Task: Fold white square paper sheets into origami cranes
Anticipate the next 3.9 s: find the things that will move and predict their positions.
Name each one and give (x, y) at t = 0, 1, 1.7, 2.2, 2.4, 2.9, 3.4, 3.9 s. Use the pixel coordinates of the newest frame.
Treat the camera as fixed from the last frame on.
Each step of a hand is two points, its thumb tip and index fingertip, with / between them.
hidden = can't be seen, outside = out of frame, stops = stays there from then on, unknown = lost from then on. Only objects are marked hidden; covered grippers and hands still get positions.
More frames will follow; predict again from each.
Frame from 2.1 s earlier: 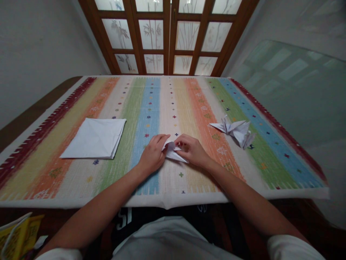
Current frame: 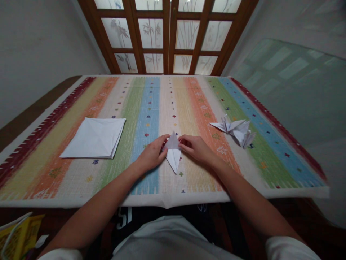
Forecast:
partly folded white paper crane: (173, 151) (169, 143) (170, 145) (171, 146) (172, 145) (175, 146) stops
left hand: (166, 150)/(172, 139) (167, 140)/(169, 135) (162, 150)/(167, 139) (167, 143)/(168, 141) (168, 142)/(167, 134) (172, 156)/(175, 151) (172, 156)/(170, 157) (171, 153)/(172, 155)
right hand: (178, 146)/(176, 145) (176, 151)/(170, 145) (176, 154)/(174, 145) (179, 145)/(178, 143) (178, 145)/(180, 132) (182, 146)/(179, 145) (178, 155)/(174, 152) (178, 148)/(176, 150)

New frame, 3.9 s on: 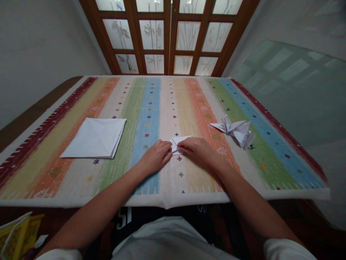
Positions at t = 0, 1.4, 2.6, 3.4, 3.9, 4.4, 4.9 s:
partly folded white paper crane: (176, 145) (174, 149) (175, 147) (176, 147) (182, 153) stops
left hand: (171, 154)/(172, 155) (166, 149)/(172, 146) (170, 154)/(173, 153) (173, 156)/(173, 150) (173, 154)/(176, 152) (173, 155)/(176, 151) (175, 159)/(177, 147)
right hand: (179, 149)/(176, 150) (180, 148)/(173, 143) (181, 156)/(177, 154) (180, 149)/(179, 151) (182, 143)/(183, 148) (179, 152)/(176, 145) (179, 151)/(176, 146)

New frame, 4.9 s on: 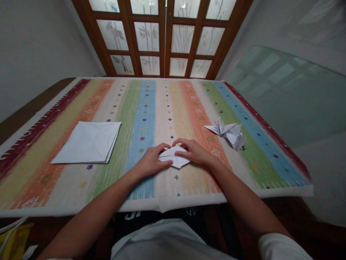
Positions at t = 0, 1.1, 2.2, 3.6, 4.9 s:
left hand: (171, 161)/(172, 150) (173, 166)/(174, 152) (169, 157)/(174, 153) (168, 152)/(170, 154) (168, 152)/(171, 153)
right hand: (175, 154)/(171, 148) (175, 155)/(171, 150) (177, 148)/(174, 145) (178, 154)/(174, 152) (179, 155)/(175, 158)

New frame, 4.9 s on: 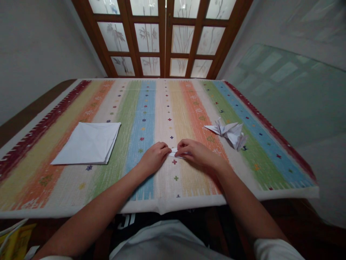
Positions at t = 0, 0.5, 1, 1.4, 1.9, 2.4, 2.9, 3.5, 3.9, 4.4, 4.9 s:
partly folded white paper crane: (174, 152) (173, 152) (174, 152) (175, 152) (175, 152) (173, 155) (165, 142) (167, 145) stops
left hand: (168, 152)/(171, 154) (165, 152)/(169, 153) (165, 153)/(167, 155) (167, 153)/(167, 155) (167, 152)/(169, 153) (172, 157)/(172, 156) (166, 146)/(164, 145) (171, 153)/(164, 150) (171, 150)/(167, 149) (170, 147)/(169, 149) (168, 147)/(169, 146)
right hand: (179, 156)/(175, 158) (180, 155)/(177, 158) (182, 157)/(179, 157) (181, 151)/(181, 154) (181, 150)/(180, 153) (174, 155)/(173, 156) (177, 144)/(180, 145) (169, 154)/(170, 152) (170, 149)/(175, 143) (171, 148)/(174, 148) (171, 147)/(173, 145)

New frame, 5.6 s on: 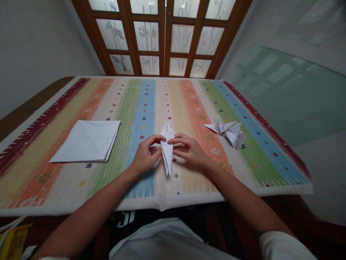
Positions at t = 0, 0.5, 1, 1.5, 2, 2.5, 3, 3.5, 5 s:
partly folded white paper crane: (167, 147) (168, 148) (169, 148) (171, 146) (167, 144) (166, 146) (169, 148) (169, 141) (169, 139)
left hand: (163, 148)/(166, 142) (166, 148)/(166, 145) (168, 146)/(163, 145) (167, 146)/(165, 146) (169, 148)/(162, 146) (164, 144)/(156, 134) (163, 147)/(167, 145) (169, 150)/(169, 146) (168, 148)/(166, 143)
right hand: (171, 152)/(167, 146) (172, 155)/(169, 148) (170, 148)/(176, 142) (170, 148)/(179, 145) (173, 149)/(166, 148) (171, 151)/(166, 148) (171, 158)/(169, 150) (170, 151)/(173, 148) (170, 149)/(172, 145)

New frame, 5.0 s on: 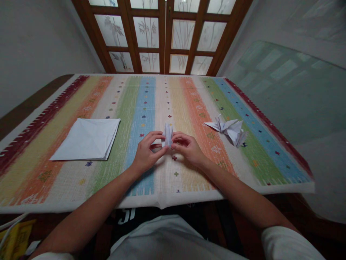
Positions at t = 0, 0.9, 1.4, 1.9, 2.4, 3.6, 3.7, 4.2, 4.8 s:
partly folded white paper crane: (169, 137) (169, 139) (167, 142) (169, 145) stops
left hand: (168, 146)/(166, 141) (169, 147)/(164, 145) (172, 153)/(162, 129) (171, 155)/(168, 139) (172, 156)/(169, 141) (172, 156)/(171, 142) (172, 156)/(171, 143) (169, 153)/(168, 142) (170, 147)/(165, 150)
right hand: (170, 147)/(172, 143) (168, 147)/(175, 139) (168, 148)/(170, 129) (178, 140)/(173, 137) (176, 142)/(175, 143) (175, 143)/(183, 141) (175, 144)/(186, 142) (174, 142)/(181, 140) (173, 144)/(176, 145)

